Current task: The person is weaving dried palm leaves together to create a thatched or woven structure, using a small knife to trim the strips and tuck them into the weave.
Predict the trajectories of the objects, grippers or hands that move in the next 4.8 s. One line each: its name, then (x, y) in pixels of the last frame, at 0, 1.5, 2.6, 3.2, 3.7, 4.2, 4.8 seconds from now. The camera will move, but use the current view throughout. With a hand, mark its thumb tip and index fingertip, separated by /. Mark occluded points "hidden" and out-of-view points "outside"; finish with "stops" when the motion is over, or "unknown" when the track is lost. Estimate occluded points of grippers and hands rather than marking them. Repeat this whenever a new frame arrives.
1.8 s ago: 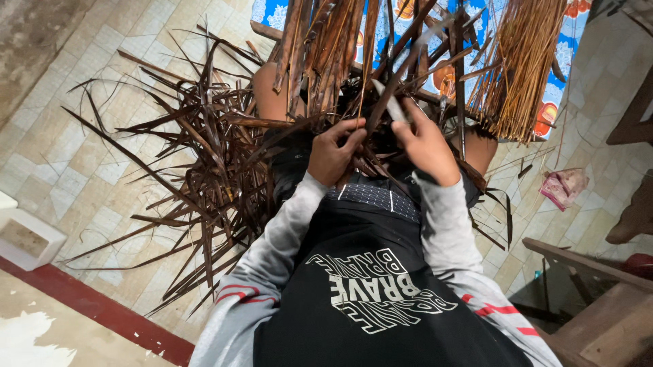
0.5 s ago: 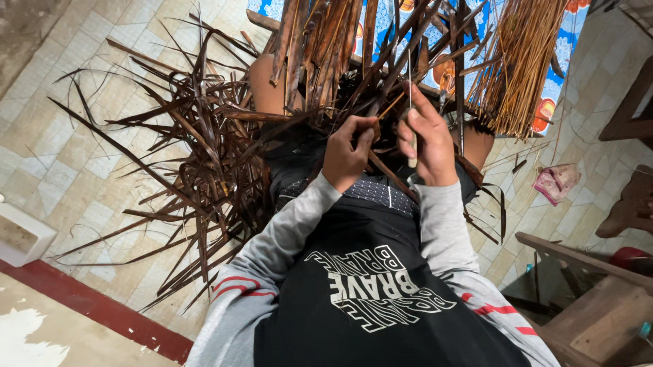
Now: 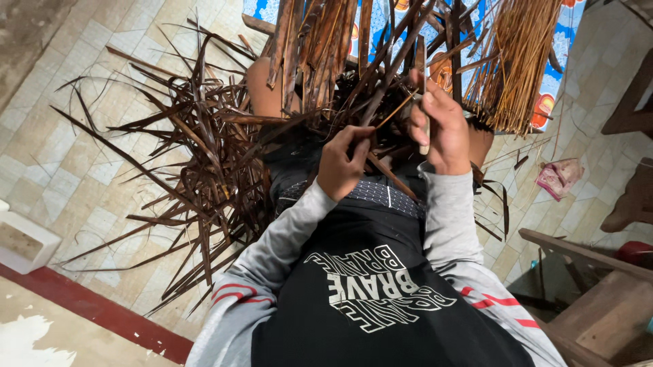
small knife: (421, 94) (410, 95) (391, 114) (382, 137) (377, 133) (379, 133) (448, 77)
dried palm leaf with thin midrib: (403, 104) (400, 104) (391, 109) (392, 106) (393, 108) (394, 107) (412, 108)
left hand: (367, 137)/(374, 128) (364, 135)/(371, 124) (364, 132)/(370, 128) (371, 133)/(374, 136) (372, 128)/(375, 128) (375, 130)/(379, 130) (356, 154)/(359, 155)
right hand: (426, 97)/(414, 73) (410, 105)/(400, 84) (395, 124)/(386, 96) (386, 146)/(377, 111) (384, 145)/(372, 112) (387, 148)/(373, 116) (443, 93)/(434, 75)

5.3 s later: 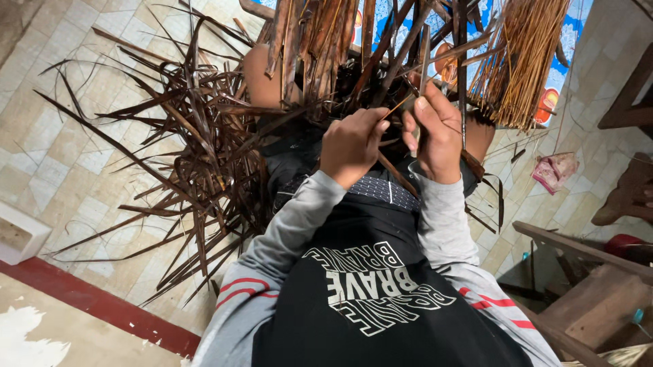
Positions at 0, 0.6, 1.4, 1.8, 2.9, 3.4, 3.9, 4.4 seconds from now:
small knife: (421, 90) (414, 91) (390, 108) (403, 108) (422, 97) (372, 124) (398, 106) (411, 99)
dried palm leaf with thin midrib: (404, 101) (389, 100) (394, 98) (393, 102) (400, 105) (398, 103) (393, 107) (399, 104)
left hand: (386, 121)/(387, 112) (354, 124)/(351, 108) (374, 114)/(380, 109) (369, 119)/(376, 113) (368, 135)/(371, 128) (367, 127)/(374, 126) (367, 128)/(372, 120) (371, 125)/(374, 114)
right hand: (418, 102)/(414, 74) (411, 99)/(406, 73) (391, 116)/(385, 89) (405, 114)/(395, 84) (420, 99)/(408, 80) (375, 140)/(368, 108) (402, 120)/(392, 89) (410, 110)/(400, 89)

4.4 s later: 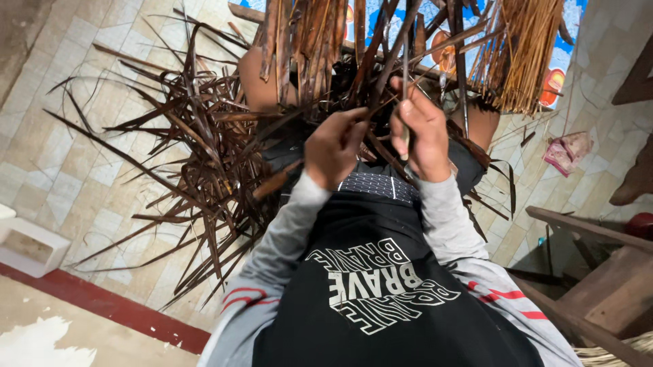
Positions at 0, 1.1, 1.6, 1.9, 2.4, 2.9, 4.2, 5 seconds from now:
small knife: (405, 92) (414, 88) (422, 84) (411, 91) (384, 83) (425, 50) (399, 67) (402, 87)
dried palm leaf with thin midrib: (393, 98) (402, 97) (402, 100) (401, 101) (393, 90) (393, 79) (381, 76) (383, 91)
left hand: (366, 121)/(368, 109) (367, 127)/(367, 115) (361, 132)/(372, 120) (376, 121)/(385, 111) (367, 118)/(370, 114) (354, 139)/(356, 135) (337, 123)/(340, 122) (349, 123)/(355, 120)
right hand: (404, 103)/(393, 81) (413, 99)/(399, 77) (422, 92)/(410, 71) (410, 103)/(400, 81) (387, 94)/(384, 72) (419, 55)/(424, 83) (403, 98)/(396, 65) (416, 96)/(391, 70)

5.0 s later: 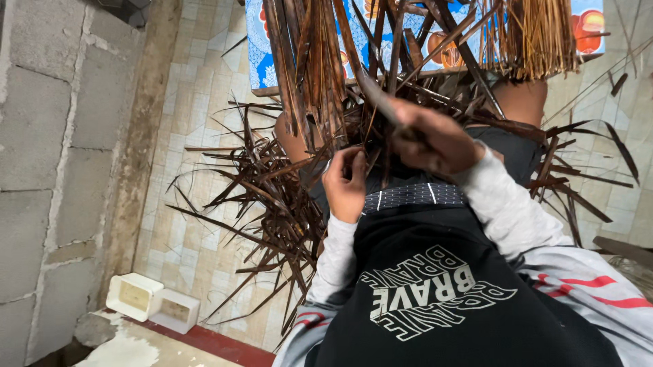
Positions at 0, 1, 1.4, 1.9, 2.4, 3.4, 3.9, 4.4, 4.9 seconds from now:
small knife: (388, 109) (390, 120) (376, 135) (375, 127) (389, 118) (421, 101) (404, 117) (388, 131) (392, 134)
dried palm leaf with thin midrib: (375, 117) (374, 124) (378, 124) (377, 123) (378, 120) (387, 117) (394, 114) (395, 98) (391, 98)
left hand: (358, 153)/(362, 148) (358, 149)/(364, 144) (353, 150)/(360, 142) (354, 151)/(361, 144) (361, 149)/(365, 141) (362, 150)/(365, 141) (370, 150)/(373, 141) (372, 147)/(376, 140) (372, 150)/(367, 145)
right hand: (402, 112)/(374, 98) (408, 123)/(372, 117) (390, 140)/(363, 131) (395, 136)/(363, 125) (406, 126)/(374, 118) (433, 109)/(409, 102) (415, 123)/(389, 110) (404, 136)/(379, 122) (405, 136)/(382, 121)

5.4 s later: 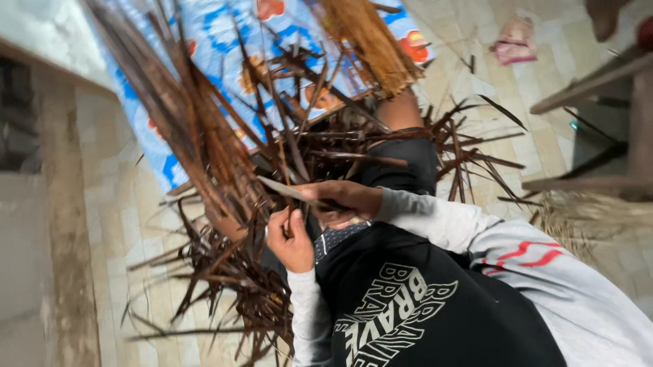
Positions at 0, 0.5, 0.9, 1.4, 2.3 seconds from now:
small knife: (299, 195) (289, 206) (306, 199) (315, 213) (322, 175)
dried palm leaf with thin midrib: (283, 165) (281, 171) (300, 157) (305, 150) (295, 164)
left hand: (297, 211)/(291, 211) (296, 207)/(291, 211) (247, 249)/(260, 230) (303, 220)/(312, 198) (274, 141)/(289, 156)
right hand: (305, 195)/(283, 192) (303, 208)/(288, 208) (309, 191)/(340, 207) (324, 203)/(369, 215) (326, 176)/(331, 198)

